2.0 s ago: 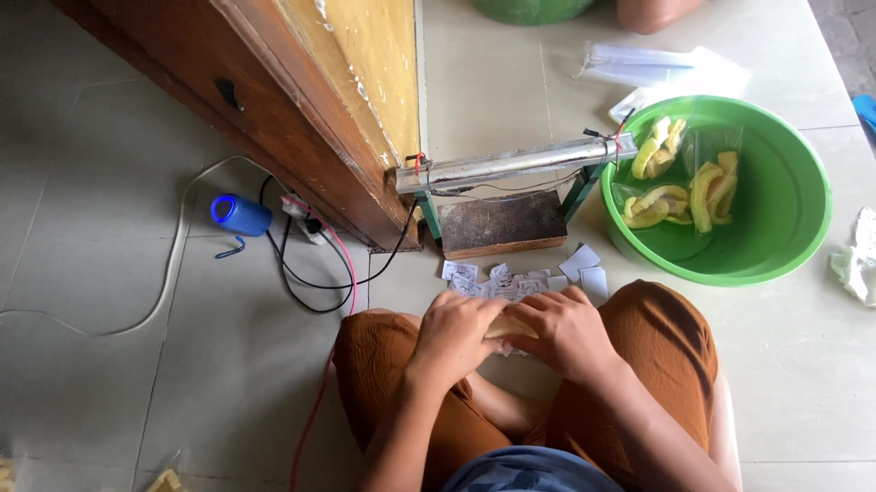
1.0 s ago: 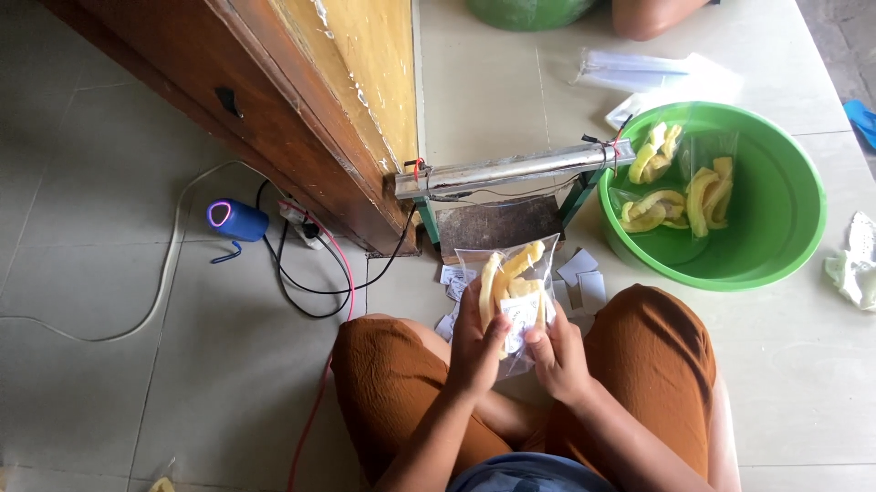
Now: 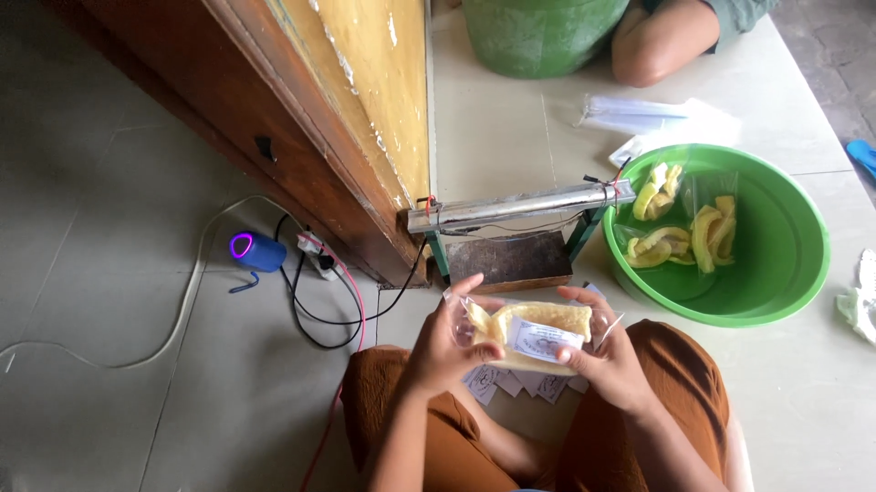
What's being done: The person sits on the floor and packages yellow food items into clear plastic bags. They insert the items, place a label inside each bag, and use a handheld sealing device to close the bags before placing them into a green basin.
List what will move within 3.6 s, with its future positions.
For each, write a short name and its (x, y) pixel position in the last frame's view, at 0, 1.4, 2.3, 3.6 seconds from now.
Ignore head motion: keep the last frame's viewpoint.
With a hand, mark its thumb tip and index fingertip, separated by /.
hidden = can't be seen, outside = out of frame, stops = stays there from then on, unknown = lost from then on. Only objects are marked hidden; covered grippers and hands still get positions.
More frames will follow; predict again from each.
left hand: (494, 353)/(480, 281) (500, 335)/(482, 302) (473, 308)/(488, 302) (448, 311)/(486, 306)
right hand: (558, 351)/(561, 296) (556, 324)/(561, 299) (587, 283)/(589, 325) (591, 297)/(579, 325)

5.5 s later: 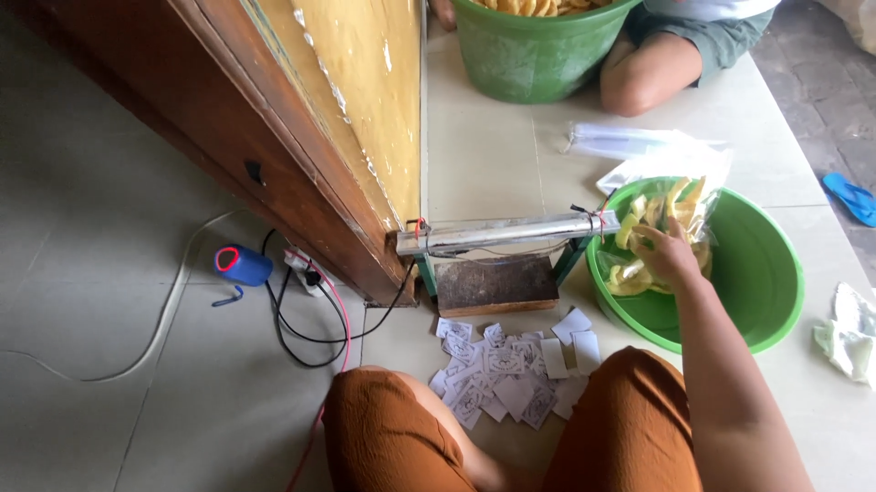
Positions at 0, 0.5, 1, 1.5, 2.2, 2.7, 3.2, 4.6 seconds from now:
clear bag of yellow food strips: (638, 223) (645, 214) (514, 374) (453, 356) (473, 370) (480, 374) (484, 376) (525, 388)
small white printed paper label: hidden hidden hidden hidden hidden hidden (543, 365) (564, 345)
right hand: (630, 248)/(630, 228) (651, 228)/(663, 204) (538, 433)/(532, 377) (510, 373)/(501, 344) (534, 352)/(532, 342) (537, 370)/(535, 358) (533, 375)/(534, 362) (571, 350)/(564, 344)

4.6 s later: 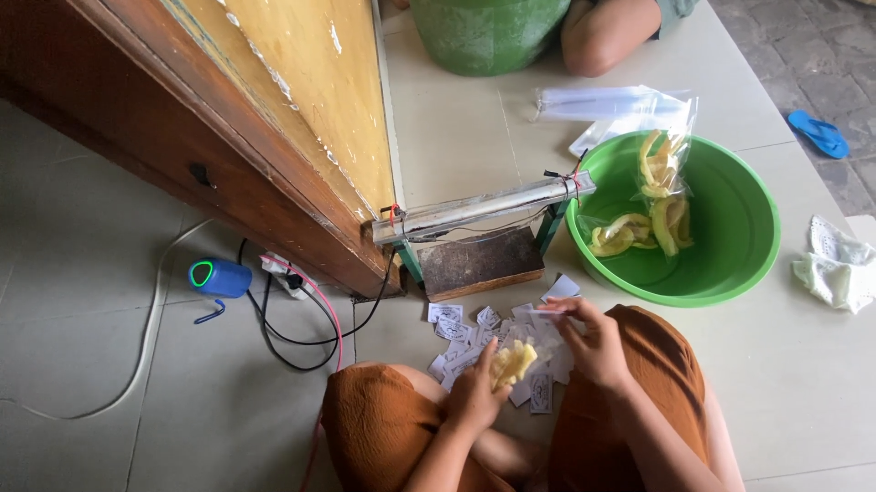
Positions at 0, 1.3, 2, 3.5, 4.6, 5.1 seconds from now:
clear bag of yellow food strips: (515, 361) (521, 368) (523, 365) (527, 395) (495, 363) (506, 358)
small white printed paper label: (547, 313) (547, 380) hidden (534, 403) hidden (517, 379)
left hand: (509, 387)/(494, 337) (507, 386)/(507, 346) (509, 388)/(506, 345) (544, 444)/(488, 358) (454, 366)/(460, 371) (478, 376)/(479, 369)
right hand: (554, 317)/(547, 312) (534, 396)/(543, 387) (552, 376)/(543, 369) (541, 366)/(531, 347) (543, 356)/(537, 355) (545, 357)/(543, 352)

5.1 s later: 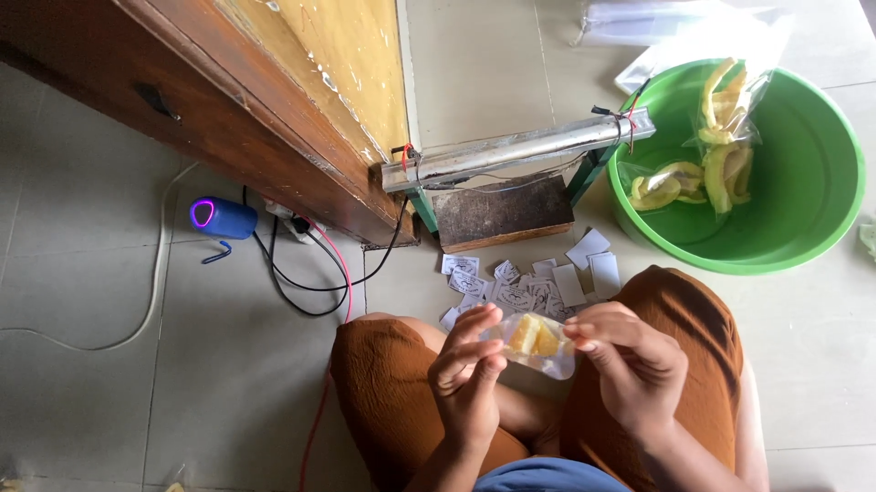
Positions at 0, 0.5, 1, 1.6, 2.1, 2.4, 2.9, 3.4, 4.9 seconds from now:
clear bag of yellow food strips: (534, 340) (521, 348) (527, 329) (531, 341) (529, 358) (534, 352) (525, 317) (501, 303) (518, 315)
small white printed paper label: (545, 365) hidden hidden (531, 356) hidden hidden hidden hidden (538, 331)
left hand: (499, 358)/(501, 350) (465, 346)/(476, 353) (501, 335)/(508, 319) (497, 367)/(497, 366) (481, 354)/(480, 358) (486, 347)/(510, 351) (510, 346)/(510, 348) (484, 319)/(483, 321) (486, 324)/(485, 316)
right hand: (581, 343)/(579, 336) (590, 346)/(585, 350) (573, 317)/(553, 317) (584, 354)/(575, 342) (597, 345)/(589, 346) (602, 326)/(575, 344) (573, 343)/(577, 317) (560, 312)/(558, 307) (591, 314)/(584, 304)

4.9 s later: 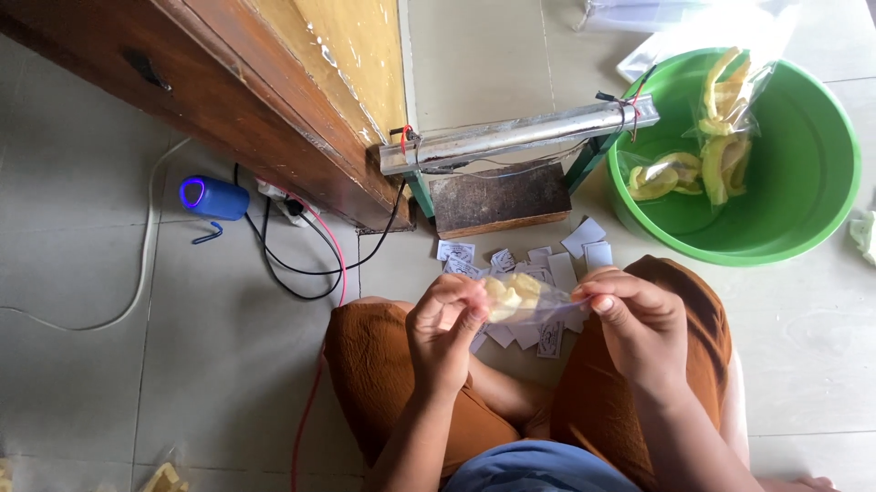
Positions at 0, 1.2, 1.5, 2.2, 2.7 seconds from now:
clear bag of yellow food strips: (517, 297) (522, 319) (528, 308) (513, 302) (510, 254)
small white printed paper label: (537, 313) (522, 340) (524, 331) (517, 327) (510, 266)
left hand: (485, 305)/(484, 297) (474, 308)/(504, 296) (501, 309)/(506, 297) (481, 280)/(480, 282) (455, 202)/(459, 206)
right hand: (590, 297)/(584, 287) (596, 288)/(568, 302) (563, 302)/(563, 285) (556, 279)/(562, 277) (547, 183)/(545, 192)

